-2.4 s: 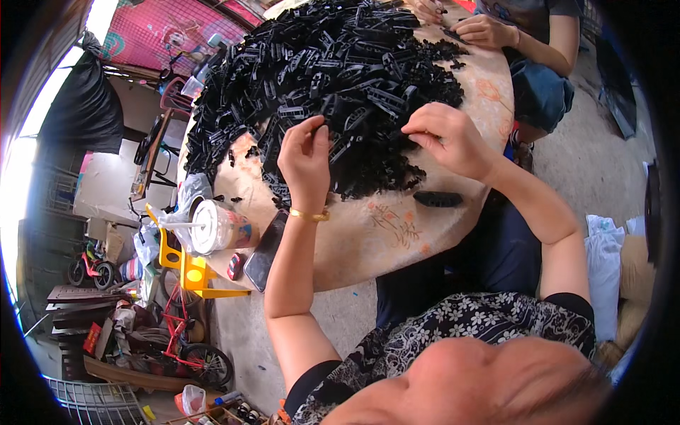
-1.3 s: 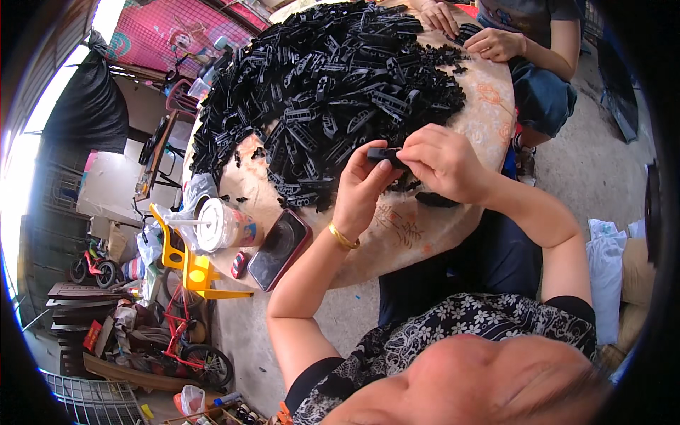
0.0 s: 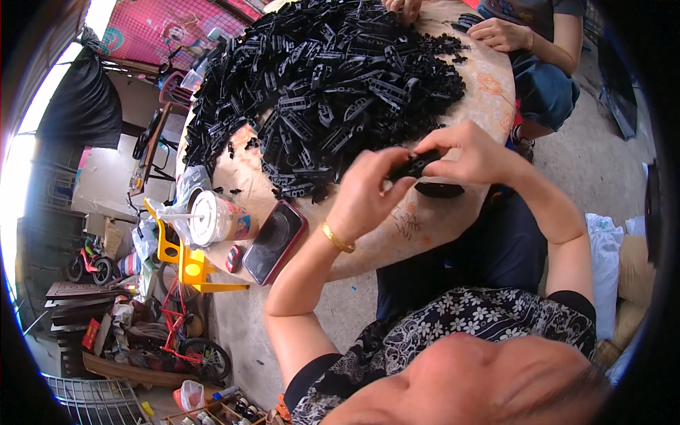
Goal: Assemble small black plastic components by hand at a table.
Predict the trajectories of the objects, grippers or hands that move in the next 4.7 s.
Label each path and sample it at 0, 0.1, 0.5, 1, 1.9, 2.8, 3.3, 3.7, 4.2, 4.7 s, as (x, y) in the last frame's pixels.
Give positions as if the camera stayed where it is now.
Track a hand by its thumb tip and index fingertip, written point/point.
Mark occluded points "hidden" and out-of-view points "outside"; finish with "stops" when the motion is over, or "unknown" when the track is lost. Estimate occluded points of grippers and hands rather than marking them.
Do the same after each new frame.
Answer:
black oblong plastic shell: (412, 166) (430, 172) (443, 196) stops
black oblong plastic shell: hidden hidden (334, 137) (396, 160) (396, 159) (431, 184) stops
black oblong plastic shell: hidden hidden hidden hidden hidden hidden (361, 141) (394, 155) (387, 149) (392, 177)
left hand: (405, 182)/(400, 152) (372, 152)/(354, 124) (338, 143)/(327, 127) (393, 167)/(388, 144) (403, 166)/(395, 146) (361, 141)/(346, 132) (372, 146)/(358, 127) (391, 160)/(385, 138) (381, 151)/(382, 134) (386, 152)/(403, 162)
right hand: (430, 171)/(419, 150) (445, 174)/(434, 159) (420, 171)/(421, 159) (430, 151)/(428, 147) (420, 166)/(414, 160) (429, 168)/(428, 161) (429, 161)/(421, 157) (415, 146)/(407, 136) (410, 151)/(404, 141) (416, 168)/(407, 162)

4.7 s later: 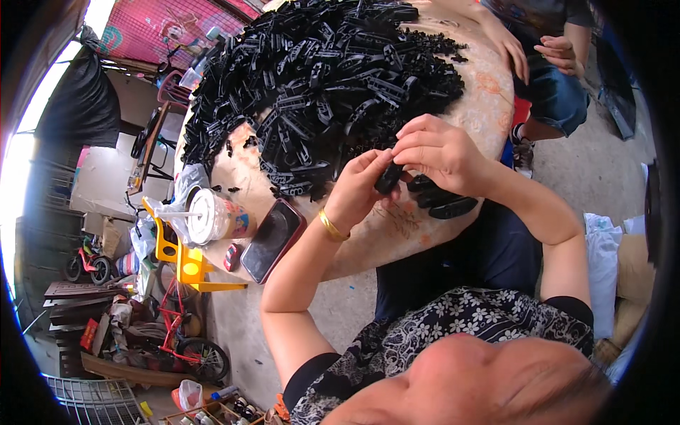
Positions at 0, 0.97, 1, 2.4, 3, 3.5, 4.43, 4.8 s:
black oblong plastic shell: (390, 175) (429, 160) (429, 164) hidden hidden (439, 165) hidden hidden
left hand: (383, 150)/(400, 160) (381, 141)/(367, 124) (371, 134)/(355, 119) (395, 156)/(393, 138) (399, 160)/(390, 136) (330, 142)/(321, 132) (395, 153)/(390, 133) (384, 145)/(381, 124)
right hand: (414, 166)/(404, 160) (438, 164)/(430, 148) (440, 167)/(432, 152) (413, 155)/(406, 148) (409, 159)/(399, 139) (444, 156)/(446, 149) (408, 144)/(412, 136) (414, 144)/(412, 138)

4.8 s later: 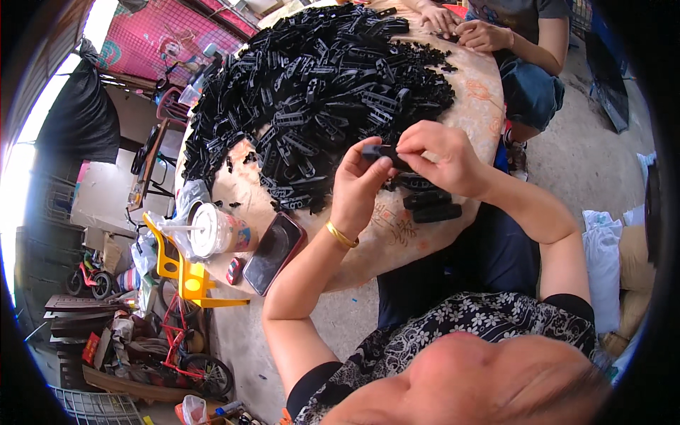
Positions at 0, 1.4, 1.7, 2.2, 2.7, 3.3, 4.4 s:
black oblong plastic shell: (382, 154) (435, 149) (419, 163) hidden hidden hidden hidden
black oblong plastic shell: hidden (332, 118) (326, 118) (323, 123) (402, 176) (402, 168) (413, 171)
left hand: (381, 156)/(377, 136) (338, 148)/(342, 126) (327, 143)/(334, 121) (335, 124)/(321, 121) (402, 172)/(398, 152) (404, 178)/(400, 157) (392, 176)/(376, 153)
right hand: (408, 154)/(406, 149) (442, 153)/(439, 137) (427, 227)/(406, 176) (486, 229)/(479, 198) (431, 145)/(430, 134) (419, 164)/(414, 157) (433, 183)/(425, 169)

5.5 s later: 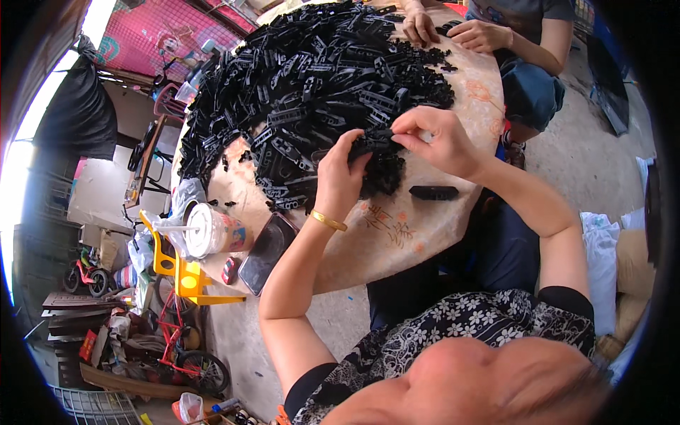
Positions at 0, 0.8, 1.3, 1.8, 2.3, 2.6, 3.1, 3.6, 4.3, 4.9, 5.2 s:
black oblong plastic shell: (372, 143) (374, 155) (372, 159) (383, 181) (395, 174) (419, 183) stops
black oblong plastic shell: hidden hidden hidden hidden hidden hidden (357, 152) (381, 160) (375, 165) (435, 173) (434, 177)
left hand: (365, 157)/(356, 130) (378, 163)/(370, 141) (360, 150)/(379, 140) (378, 161)/(397, 165) (400, 190)/(396, 159) (338, 166)/(339, 150) (361, 158)/(356, 141) (384, 168)/(378, 151) (385, 167)/(378, 146) (312, 197)/(320, 164) (320, 174)/(328, 141)
right hand: (398, 138)/(398, 130) (395, 149)/(390, 141) (402, 144)/(398, 137) (415, 171)/(400, 167) (413, 177)/(401, 156) (429, 180)/(423, 170) (417, 139)/(421, 135) (397, 157)/(395, 148) (399, 170)/(388, 151) (436, 162)/(435, 156) (411, 137)/(418, 130)

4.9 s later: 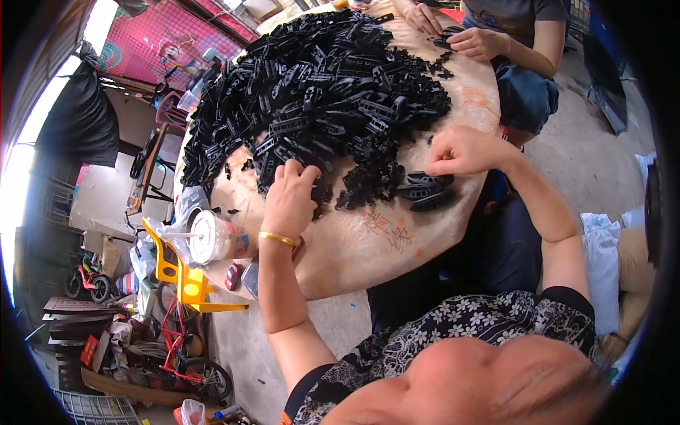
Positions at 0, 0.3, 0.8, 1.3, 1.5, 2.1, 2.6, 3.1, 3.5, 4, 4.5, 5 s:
black oblong plastic shell: (419, 191) (419, 191) (419, 191) (419, 191) (419, 191) (419, 191) (419, 191) (422, 207) (422, 238) stops
black oblong plastic shell: (429, 178) (415, 192) stops
black oblong plastic shell: hidden hidden (350, 149) (374, 161) (372, 160) (377, 189) (385, 179) (429, 179) stops
black oblong plastic shell: hidden hidden hidden hidden hidden hidden hidden hidden hidden (375, 169) (377, 164) (388, 166)
left hand: (312, 205)/(319, 173) (319, 182)/(327, 149) (343, 158)/(338, 136) (373, 170)/(369, 148) (371, 167)/(366, 146) (372, 166)/(390, 173) (390, 193)/(385, 167) (418, 221)/(423, 188) (295, 168)/(292, 148) (388, 178)/(380, 157) (385, 171)/(378, 152) (388, 177)/(379, 158)
right hand: (433, 168)/(432, 162) (407, 144)/(414, 137) (412, 138)/(416, 127) (392, 160)/(390, 154) (392, 162)/(390, 156) (404, 180)/(393, 177) (403, 184)/(392, 165) (418, 159)/(420, 146) (414, 150)/(416, 145) (399, 164)/(399, 157) (400, 169)/(394, 162) (402, 175)/(389, 158)

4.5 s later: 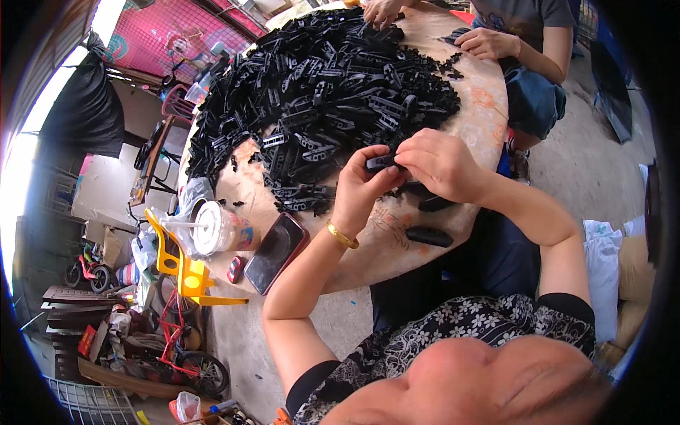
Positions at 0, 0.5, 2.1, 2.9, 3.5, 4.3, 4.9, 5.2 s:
black oblong plastic shell: (385, 161) (395, 164) hidden hidden (451, 170) hidden hidden hidden
black oblong plastic shell: hidden hidden (387, 163) (389, 165) (438, 159) hidden hidden hidden
black oblong plastic shell: hidden hidden hidden hidden hidden (392, 159) (379, 156) (385, 183)
left hand: (392, 168)/(386, 149) (395, 174)/(387, 155) (383, 167)/(379, 146) (392, 176)/(382, 150) (312, 154)/(312, 138) (380, 164)/(381, 145) (375, 156)/(380, 141) (377, 157)/(395, 158)
right hand: (408, 167)/(402, 159) (410, 173)/(397, 155) (406, 144)/(403, 135) (401, 178)/(394, 159) (428, 129)/(429, 123) (399, 154)/(401, 140) (400, 159)/(396, 151) (406, 173)/(396, 170)

